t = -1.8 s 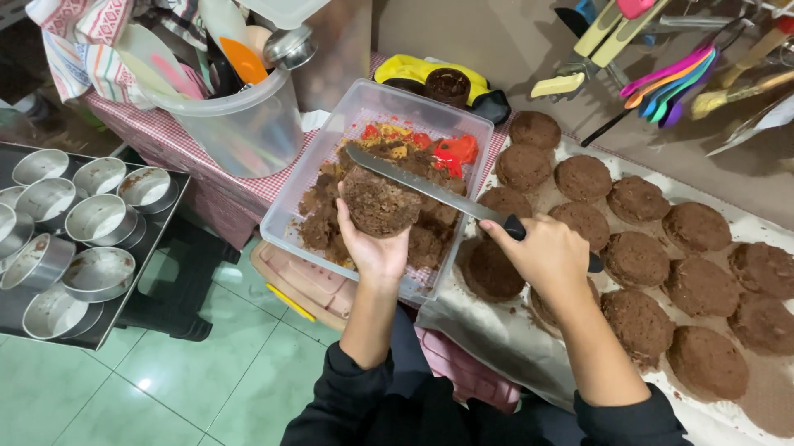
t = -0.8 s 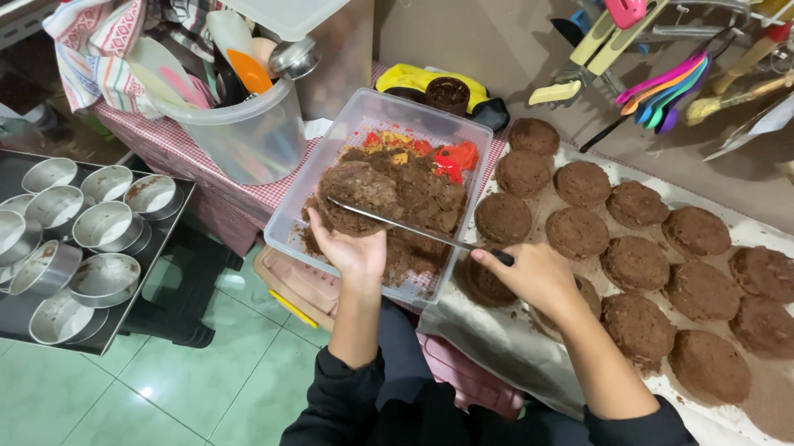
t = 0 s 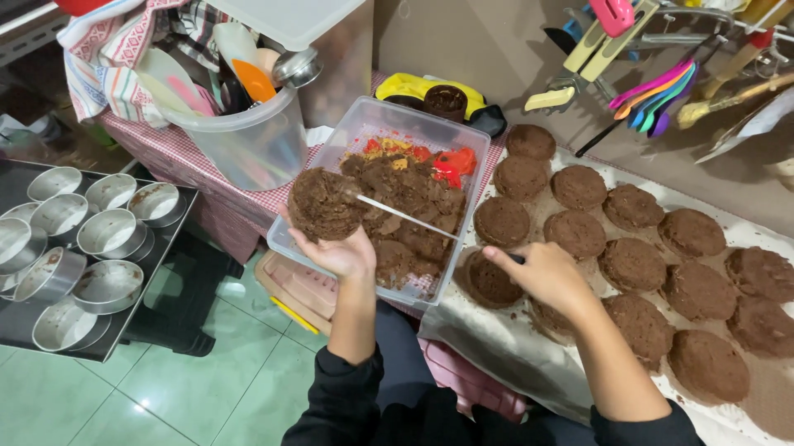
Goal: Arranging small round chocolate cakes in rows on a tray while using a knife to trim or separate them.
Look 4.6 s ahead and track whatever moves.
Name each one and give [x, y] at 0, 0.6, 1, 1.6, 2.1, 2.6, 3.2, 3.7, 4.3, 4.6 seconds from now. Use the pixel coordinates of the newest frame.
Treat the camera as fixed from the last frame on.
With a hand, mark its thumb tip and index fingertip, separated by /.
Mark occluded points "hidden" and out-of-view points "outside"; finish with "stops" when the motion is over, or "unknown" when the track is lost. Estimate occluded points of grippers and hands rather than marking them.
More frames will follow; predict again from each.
serrated knife with black handle: [449, 235] [453, 226] [435, 172] [443, 152] [397, 142] [299, 178] [368, 139] [260, 178] [395, 131] [397, 167]
round chocolate cake with rough top: [326, 204] [342, 203] [373, 207] [399, 209] [385, 209] [374, 210] [349, 210] [362, 208] [361, 208] [345, 212]
left hand: [284, 229]/[281, 203] [303, 221]/[302, 193] [334, 221]/[339, 194] [352, 207]/[367, 191] [339, 220]/[358, 198] [378, 234]/[395, 217] [313, 228]/[332, 198] [360, 233]/[379, 213] [329, 223]/[341, 196] [311, 236]/[326, 206]
right hand: [491, 252]/[515, 288] [494, 247]/[517, 281] [428, 222]/[429, 227] [432, 199]/[433, 193] [410, 233]/[416, 218] [390, 232]/[397, 230] [420, 217]/[427, 208] [364, 233]/[369, 223] [399, 192]/[406, 206] [432, 215]/[445, 214]

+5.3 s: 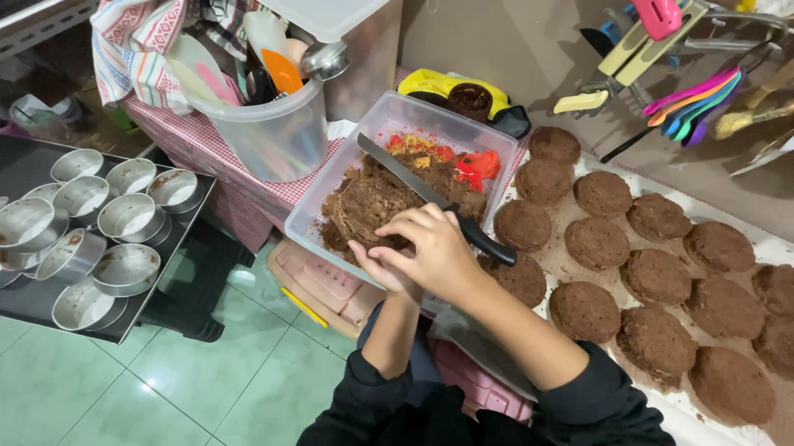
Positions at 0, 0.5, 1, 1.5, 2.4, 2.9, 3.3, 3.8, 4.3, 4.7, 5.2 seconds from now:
round chocolate cake with rough top: [372, 213] [372, 210] [380, 211] [369, 209] [377, 210] [367, 215] [377, 211] [360, 234] [446, 318] [458, 310] [401, 263]
left hand: [364, 244]/[377, 220] [365, 238]/[396, 221] [357, 234]/[370, 205] [366, 236]/[383, 208] [378, 242]/[384, 218] [381, 219]/[382, 195] [353, 226]/[364, 201] [315, 238]/[348, 210] [402, 294]/[450, 288] [418, 281]/[465, 276] [360, 245]/[408, 233]
right hand: [379, 250]/[379, 234] [385, 229]/[387, 229] [411, 207]/[408, 208] [367, 231]/[370, 221] [388, 194]/[392, 195] [358, 207]/[371, 209] [384, 174]/[388, 183] [441, 198]/[422, 174] [544, 282]/[499, 257] [478, 272]/[477, 272] [422, 205]/[421, 218]

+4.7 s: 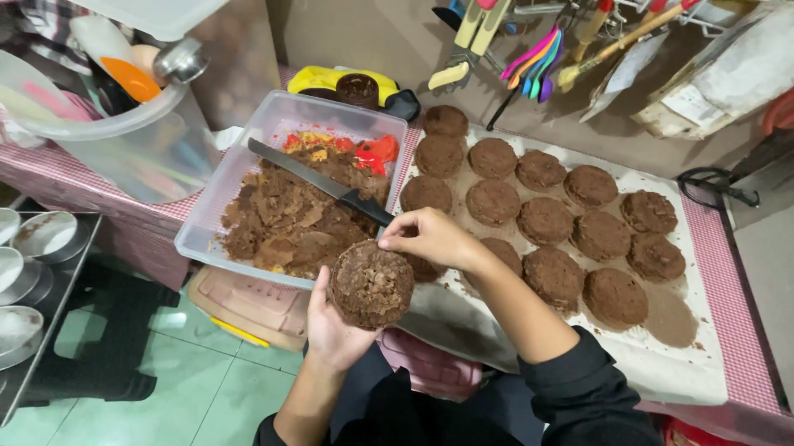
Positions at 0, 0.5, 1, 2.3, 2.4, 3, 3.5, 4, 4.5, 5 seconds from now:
round chocolate cake with rough top: [371, 285] [303, 252] [291, 244] [375, 322] [379, 318] [422, 278] [422, 268] [412, 272] stops
round chocolate cake: [422, 264] [422, 264] [422, 264] [417, 248] [417, 248] [461, 221] [454, 238] [437, 249] [437, 247] [422, 247]
left hand: [326, 266]/[373, 252] [260, 243]/[310, 222] [250, 234]/[295, 219] [331, 306]/[371, 294] [337, 301]/[376, 290] [386, 253]/[421, 248] [405, 240]/[390, 239] [414, 305]/[389, 263] [427, 284]/[399, 246] [405, 222]/[410, 197]
right hand: [379, 243]/[381, 245] [317, 192]/[320, 206] [288, 194]/[293, 200] [394, 273]/[417, 213] [398, 274]/[414, 216] [445, 242]/[465, 181] [441, 262]/[454, 199] [430, 277]/[435, 209] [430, 278]/[437, 210] [418, 272]/[419, 206]

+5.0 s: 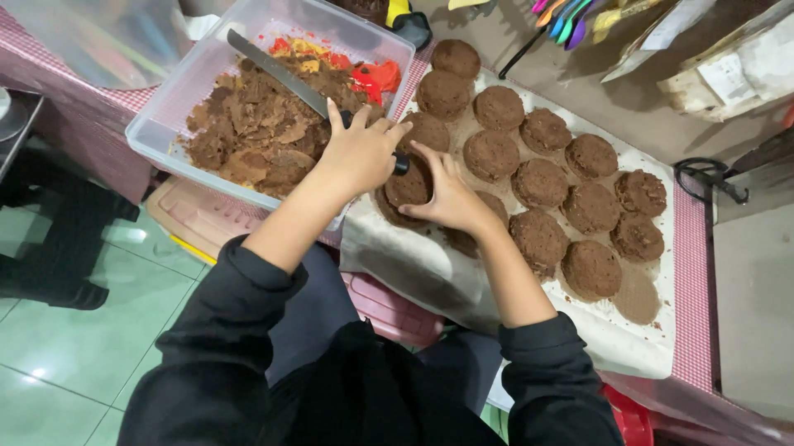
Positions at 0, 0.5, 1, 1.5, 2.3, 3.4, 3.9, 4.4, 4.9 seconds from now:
serrated knife with black handle: [316, 103] [316, 107] [303, 109] [309, 122] stops
round chocolate cake: [636, 238] [636, 238] [636, 238] [636, 238] [636, 238] [643, 228] [640, 244] [659, 253] [659, 253]
left hand: [394, 158]/[404, 131] [374, 189]/[378, 159] [329, 207]/[345, 176] [366, 237]/[373, 210] [399, 237]/[378, 188] [394, 242]/[381, 215] [395, 239]/[383, 214] stops
right hand: [399, 213]/[412, 142] [413, 214]/[425, 139] [408, 224]/[406, 155] [429, 221]/[434, 147] [448, 211]/[452, 171] [609, 242]/[661, 205] [618, 264]/[653, 224] [610, 159]/[588, 140] [417, 97]/[452, 60]

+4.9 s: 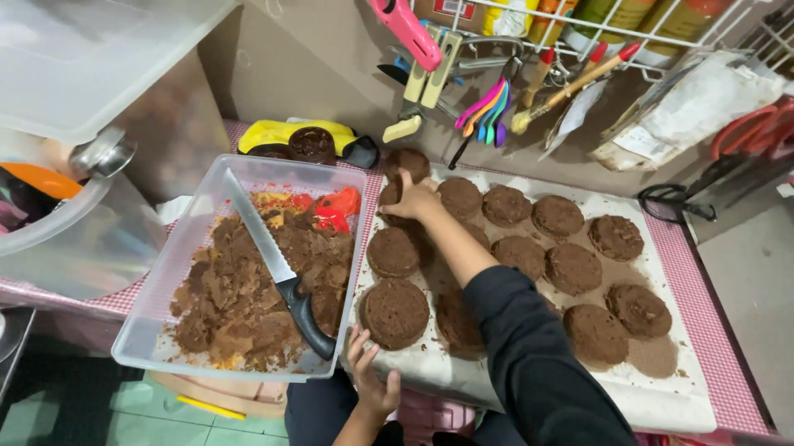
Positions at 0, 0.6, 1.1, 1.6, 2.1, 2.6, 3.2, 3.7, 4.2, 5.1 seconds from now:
round chocolate cake: [396, 201] [398, 199] [413, 187] [663, 271] [655, 300] stops
right hand: [378, 211]/[400, 168] [376, 215]/[397, 179] [396, 196]/[407, 163] [645, 288]/[656, 241] [637, 313]/[649, 270] [630, 308]/[648, 270] [647, 296]/[654, 264] [657, 329]/[649, 273] [648, 328]/[652, 271] [611, 207]/[616, 209]

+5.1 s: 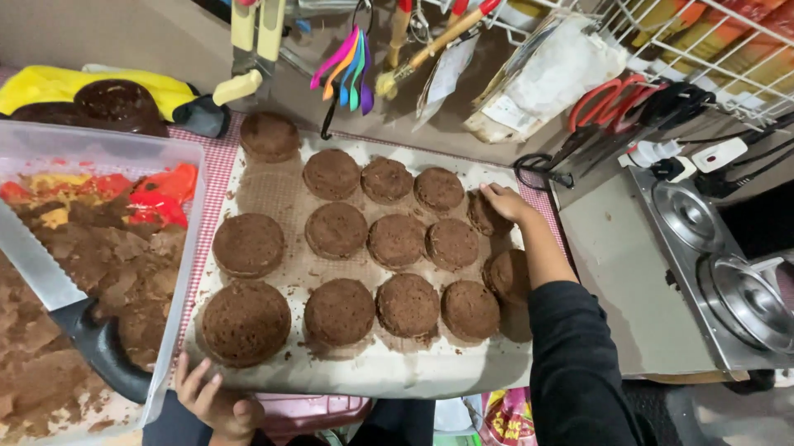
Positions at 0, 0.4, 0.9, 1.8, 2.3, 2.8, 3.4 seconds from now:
round chocolate cake: [452, 243] [446, 248] [440, 249] [500, 209] [494, 209] stops
left hand: [238, 405]/[219, 375] [236, 425]/[216, 390] [232, 420]/[212, 389] [240, 412]/[216, 383] [240, 414]/[214, 384] [243, 408]/[220, 380] [249, 409]/[230, 377]
right hand: [479, 183]/[486, 182] [440, 270]/[452, 229] [431, 275]/[437, 233] [488, 216]/[500, 189] [475, 214]/[493, 183] [470, 211]/[485, 187] [463, 186]/[487, 193]

